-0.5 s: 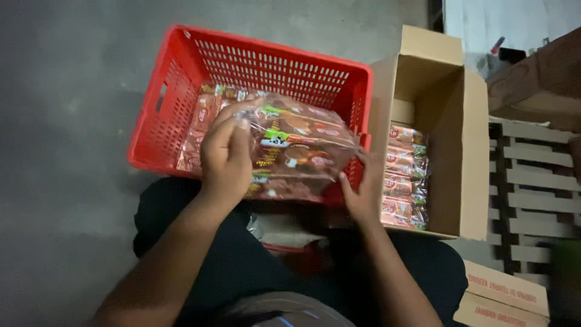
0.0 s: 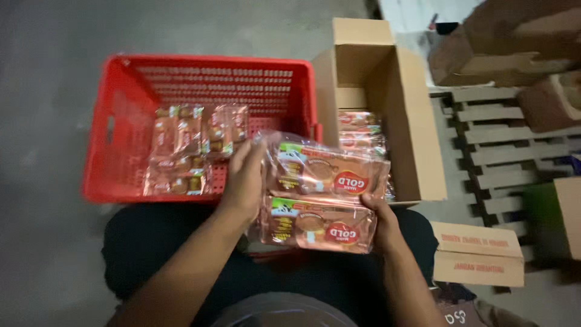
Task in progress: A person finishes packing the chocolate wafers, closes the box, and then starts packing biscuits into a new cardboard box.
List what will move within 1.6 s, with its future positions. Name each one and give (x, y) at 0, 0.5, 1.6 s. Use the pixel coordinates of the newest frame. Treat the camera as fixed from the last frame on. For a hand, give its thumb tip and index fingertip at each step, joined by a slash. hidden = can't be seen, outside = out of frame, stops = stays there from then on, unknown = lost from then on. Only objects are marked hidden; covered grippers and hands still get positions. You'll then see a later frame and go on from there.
bundle of copper-wrapped wafer packs: (321, 198) (370, 172) (363, 74)
left hand: (259, 145)/(260, 149) (350, 158)/(338, 144) (346, 77)/(335, 55)
right hand: (362, 196)/(353, 185) (405, 166)/(401, 158) (387, 78)/(389, 60)

